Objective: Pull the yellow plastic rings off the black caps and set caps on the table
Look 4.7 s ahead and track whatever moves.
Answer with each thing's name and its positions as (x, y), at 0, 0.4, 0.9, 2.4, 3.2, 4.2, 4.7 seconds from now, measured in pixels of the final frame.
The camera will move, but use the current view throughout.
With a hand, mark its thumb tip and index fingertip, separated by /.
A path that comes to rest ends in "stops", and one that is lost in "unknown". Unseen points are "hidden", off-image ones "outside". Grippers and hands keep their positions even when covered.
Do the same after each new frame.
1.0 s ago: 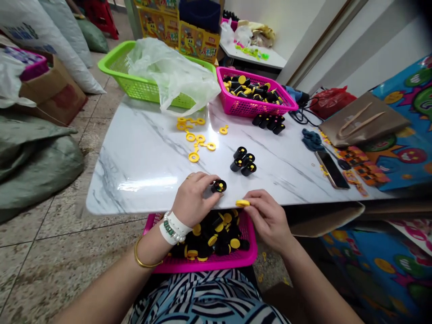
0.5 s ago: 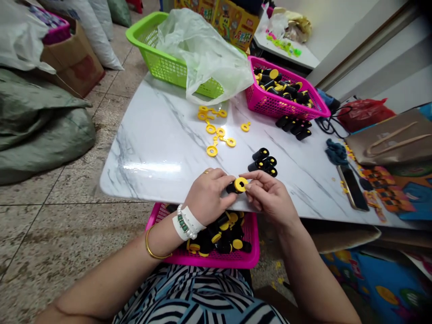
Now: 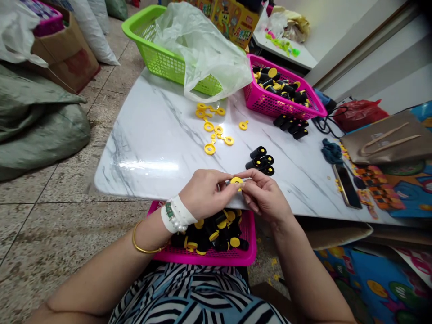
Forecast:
black cap: (231, 185) (236, 184) hidden (235, 239) hidden hidden hidden
yellow plastic ring: (236, 182) (239, 183) (235, 176) (239, 232) hidden hidden hidden
black cap: (253, 165) (253, 165) (253, 165) (253, 165) (200, 176) (209, 182) (210, 182)
yellow plastic ring: (210, 149) (210, 149) (210, 149) (210, 149) (210, 149) (218, 182) (217, 179)
left hand: (238, 188)/(238, 188) (238, 185)/(239, 181) (227, 193)/(238, 186) (225, 210)/(235, 196) (202, 182)/(200, 174) (216, 186)/(216, 175) (216, 186)/(216, 179)
right hand: (241, 185)/(238, 181) (241, 184)/(244, 182) (226, 184)/(234, 185) (232, 240)/(236, 225) (220, 158)/(219, 148) (220, 183)/(216, 173) (213, 176)/(221, 178)

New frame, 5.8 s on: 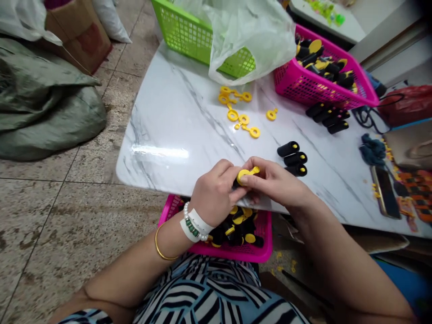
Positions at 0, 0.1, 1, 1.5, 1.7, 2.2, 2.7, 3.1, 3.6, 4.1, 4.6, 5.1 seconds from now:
black cap: (237, 182) (238, 185) (238, 184) (245, 189) (251, 199) hidden hidden hidden hidden hidden hidden hidden
yellow plastic ring: (244, 176) (245, 176) (243, 180) (250, 182) (255, 193) hidden hidden hidden hidden hidden hidden hidden
black cap: (288, 149) (288, 149) (288, 149) (288, 149) (288, 149) (288, 149) (288, 149) (288, 149) (294, 143) (251, 181) stops
yellow plastic ring: (254, 132) (254, 132) (254, 132) (254, 132) (254, 132) (254, 132) (252, 146) (250, 156) (282, 192) (272, 196) (260, 182) (258, 180)
left hand: (250, 184)/(246, 177) (251, 184)/(244, 179) (249, 186)/(244, 178) (242, 186)/(235, 187) (241, 198)/(241, 189) (254, 134)/(259, 129) (263, 139)/(271, 136) (271, 135)/(284, 125) (286, 152)/(292, 140) (252, 190)/(256, 180) (255, 189)/(254, 181) (263, 195)/(253, 177)
right hand: (238, 178)/(247, 177) (237, 179)/(246, 176) (240, 173)/(247, 173) (244, 190)/(249, 186) (253, 204)/(257, 196) (278, 170)/(271, 162) (260, 162)/(256, 152) (256, 166)/(255, 147) (285, 200)/(291, 201) (278, 195)/(276, 180) (261, 174)/(260, 174) (261, 173)/(265, 176)

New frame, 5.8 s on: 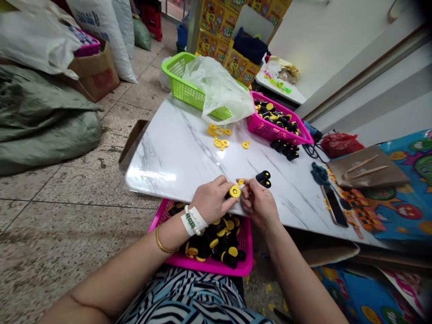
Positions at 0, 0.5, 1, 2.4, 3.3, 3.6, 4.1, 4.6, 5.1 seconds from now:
black cap: (263, 176) (263, 176) (263, 176) (263, 176) (234, 197) (230, 199) (233, 199) (234, 204) (238, 205)
yellow plastic ring: (225, 144) (225, 144) (225, 144) (255, 212) (236, 201) (236, 199) (237, 198) (232, 196) (232, 197)
left hand: (236, 199)/(235, 188) (233, 198)/(232, 194) (225, 200)/(224, 199) (258, 188)/(264, 180) (234, 204)/(239, 197) (233, 206)/(236, 198) (238, 205)/(236, 201) (235, 193)/(237, 204) (243, 190)/(242, 208)
right hand: (245, 179)/(238, 182) (233, 187)/(232, 187) (228, 201)/(231, 197) (275, 206)/(264, 199) (250, 201)/(248, 200) (242, 193)/(243, 194) (240, 193)/(243, 196) (241, 192)/(244, 196) (244, 191)/(244, 194)

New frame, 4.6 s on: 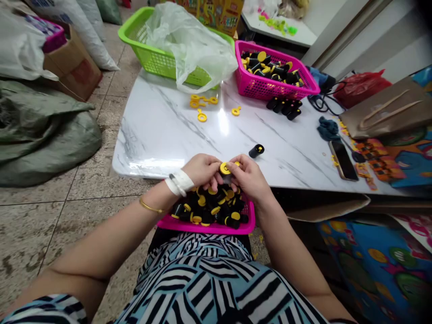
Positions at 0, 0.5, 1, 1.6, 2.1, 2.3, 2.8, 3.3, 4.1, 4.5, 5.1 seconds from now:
black cap: (257, 151) (257, 151) (257, 151) (257, 151) (257, 151) (257, 151) (257, 151) (253, 154) (221, 164) stops
yellow plastic ring: (202, 117) (202, 117) (202, 117) (202, 117) (202, 117) (201, 117) (260, 174) (271, 164) (227, 161) stops
left hand: (222, 164)/(226, 174) (229, 159)/(230, 177) (225, 176)/(229, 175) (226, 177)/(222, 169) (226, 192)/(219, 174) (204, 128)/(202, 123) (263, 171)/(257, 176) (253, 160)/(256, 151) (225, 168)/(225, 160) (228, 158)/(228, 168) (230, 167)/(225, 157)
right hand: (226, 162)/(231, 165) (228, 160)/(232, 163) (221, 169)/(228, 167) (224, 163)/(227, 167) (227, 199)/(228, 192) (236, 195)/(233, 195) (262, 174)/(257, 170) (280, 159)/(277, 156) (227, 152)/(227, 159) (226, 152)/(230, 159) (231, 153)/(229, 156)

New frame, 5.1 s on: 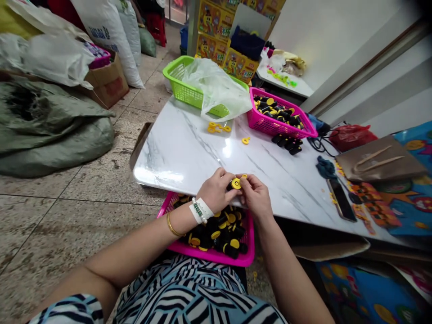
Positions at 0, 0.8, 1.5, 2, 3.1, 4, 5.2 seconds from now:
bunch of black caps: (287, 144) (287, 144) (287, 144) (287, 144) (282, 144) (253, 169) (256, 174)
left hand: (240, 191)/(236, 181) (235, 193)/(233, 188) (235, 170)/(231, 172) (269, 144)/(265, 134) (276, 152)/(279, 139) (247, 176)/(247, 157) (198, 176)/(195, 169)
right hand: (244, 178)/(240, 180) (242, 176)/(236, 181) (252, 182)/(250, 184) (303, 136)/(310, 137) (281, 150)/(285, 136) (253, 174)/(259, 159) (205, 135)/(207, 130)

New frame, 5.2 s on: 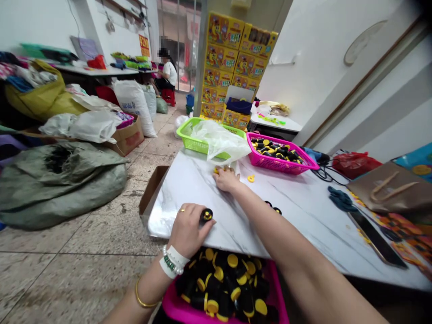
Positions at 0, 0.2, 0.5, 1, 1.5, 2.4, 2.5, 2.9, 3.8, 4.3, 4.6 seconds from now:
black cap: (206, 215) (207, 221) (207, 222) (217, 224) (221, 229) stops
yellow plastic ring: hidden hidden (216, 204) (227, 220) (236, 238) (229, 233) (227, 232) (222, 228) stops
yellow plastic ring: (217, 169) (216, 190) (224, 217) stops
left hand: (212, 220)/(209, 212) (212, 227)/(207, 219) (213, 229)/(207, 219) (220, 232)/(217, 221) (224, 236)/(221, 224) (224, 237)/(221, 225) stops
right hand: (214, 175)/(216, 170) (212, 199)/(214, 183) (221, 219)/(220, 202) (224, 248)/(227, 224) (241, 236)/(239, 241) (229, 232)/(225, 223) (227, 231)/(222, 220) (220, 224)/(223, 224) (219, 222)/(224, 225) (223, 221)/(221, 223) (222, 221)/(222, 224)

